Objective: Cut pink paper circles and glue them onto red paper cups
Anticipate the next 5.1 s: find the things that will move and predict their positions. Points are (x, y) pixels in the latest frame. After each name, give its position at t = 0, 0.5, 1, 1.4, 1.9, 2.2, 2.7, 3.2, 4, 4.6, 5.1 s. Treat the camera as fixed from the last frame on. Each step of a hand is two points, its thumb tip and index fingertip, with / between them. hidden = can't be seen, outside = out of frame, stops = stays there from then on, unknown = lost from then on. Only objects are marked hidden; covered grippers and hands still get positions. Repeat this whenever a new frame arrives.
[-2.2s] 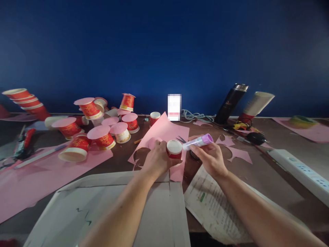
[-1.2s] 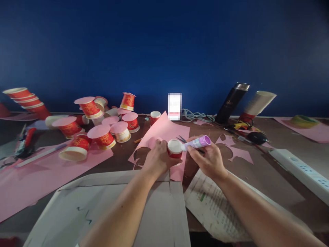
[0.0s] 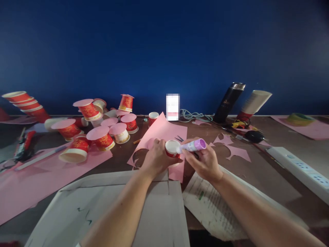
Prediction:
purple glue tube: (193, 146) (194, 144) (197, 138) (199, 134) (199, 136) (195, 143) (194, 143) (196, 144) (200, 142) stops
purple glue cap: hidden hidden hidden hidden (162, 137) (168, 143) (171, 142) (170, 141) (173, 141) (173, 140) (176, 143)
left hand: (179, 159)/(167, 148) (181, 159)/(166, 148) (181, 160)/(166, 143) (158, 132)/(155, 129) (168, 137)/(165, 134) (169, 136)/(169, 142) (170, 137)/(175, 138) (175, 143)/(177, 135) (180, 143)/(178, 138) (179, 143)/(178, 137) (182, 147)/(181, 139)
right hand: (185, 149)/(184, 145) (185, 147)/(185, 143) (191, 137)/(190, 140) (202, 129)/(199, 141) (196, 138)/(193, 137) (190, 148)/(189, 137) (188, 149)/(187, 138) (189, 150)/(187, 139) (192, 147)/(191, 139) (193, 145)/(191, 141) (192, 145)/(189, 144)

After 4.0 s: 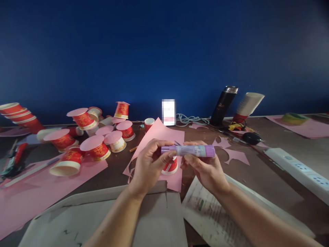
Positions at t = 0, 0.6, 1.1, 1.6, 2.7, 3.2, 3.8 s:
purple glue tube: (195, 150) (199, 149) hidden (201, 137) (214, 123) stops
purple glue cap: (168, 150) (173, 148) (174, 150) (193, 133) (202, 120) stops
left hand: (175, 152)/(173, 146) (175, 152)/(174, 145) (177, 155)/(177, 147) (140, 137)/(141, 134) (157, 157)/(150, 145) (158, 156)/(150, 143) (156, 156)/(150, 143)
right hand: (188, 155)/(187, 146) (189, 153)/(187, 148) (188, 153)/(185, 152) (207, 135)/(204, 139) (189, 142)/(189, 142) (192, 141)/(189, 141) (194, 142)/(191, 141)

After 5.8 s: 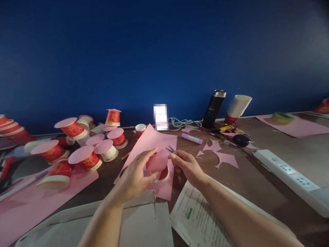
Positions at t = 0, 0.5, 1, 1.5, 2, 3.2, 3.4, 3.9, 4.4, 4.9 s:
left hand: (157, 171)/(158, 149) (158, 171)/(158, 150) (150, 159)/(150, 167) (149, 156)/(146, 168) (152, 158)/(147, 165) (153, 156)/(148, 164) (153, 157)/(150, 164) (153, 155)/(151, 164) (155, 158)/(152, 162) (154, 156)/(150, 164)
right hand: (170, 154)/(171, 161) (168, 157)/(170, 162) (173, 152)/(176, 158) (171, 154)/(174, 160) (169, 154)/(173, 163) (164, 157)/(163, 158) stops

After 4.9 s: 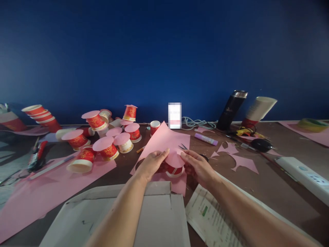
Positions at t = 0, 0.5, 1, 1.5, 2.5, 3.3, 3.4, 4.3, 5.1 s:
left hand: (171, 151)/(166, 159) (173, 153)/(167, 159) (173, 152)/(167, 160) (173, 152)/(168, 160) (173, 152)/(166, 160) (173, 152)/(167, 161) (173, 152)/(167, 161) (177, 161)/(168, 160) (178, 164)/(170, 160)
right hand: (182, 153)/(179, 154) (178, 160)/(173, 150) (174, 161)/(171, 151) (173, 162)/(171, 152) (178, 160)/(177, 150) (175, 165)/(177, 150) (175, 165)/(177, 151) (180, 161)/(176, 150) (185, 157)/(176, 151)

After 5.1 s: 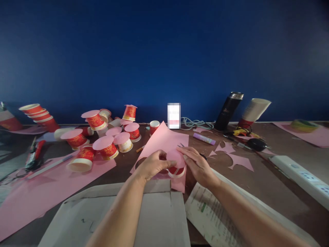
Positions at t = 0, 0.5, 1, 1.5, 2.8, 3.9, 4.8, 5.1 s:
left hand: (178, 162)/(169, 158) (177, 158)/(169, 158) (172, 147)/(169, 154) (174, 149)/(171, 154) (177, 153)/(172, 157) (176, 156)/(173, 155) (176, 159)/(170, 153) unknown
right hand: (184, 155)/(176, 149) (183, 152)/(176, 147) (184, 149)/(180, 145) (183, 150)/(180, 146) (176, 150)/(176, 146) (188, 155)/(184, 149) (180, 160)/(177, 154) (180, 160)/(177, 155)

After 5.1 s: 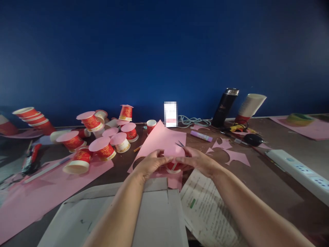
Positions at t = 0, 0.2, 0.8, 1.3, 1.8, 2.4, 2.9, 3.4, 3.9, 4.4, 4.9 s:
right hand: (176, 158)/(173, 153) (179, 154)/(176, 154) (181, 150)/(177, 154) (178, 151)/(176, 154) (178, 149)/(174, 150) (182, 142)/(178, 140) (175, 146)/(170, 147) (174, 148)/(169, 148) (179, 152)/(175, 139) (170, 166)/(174, 141) (170, 165)/(174, 143)

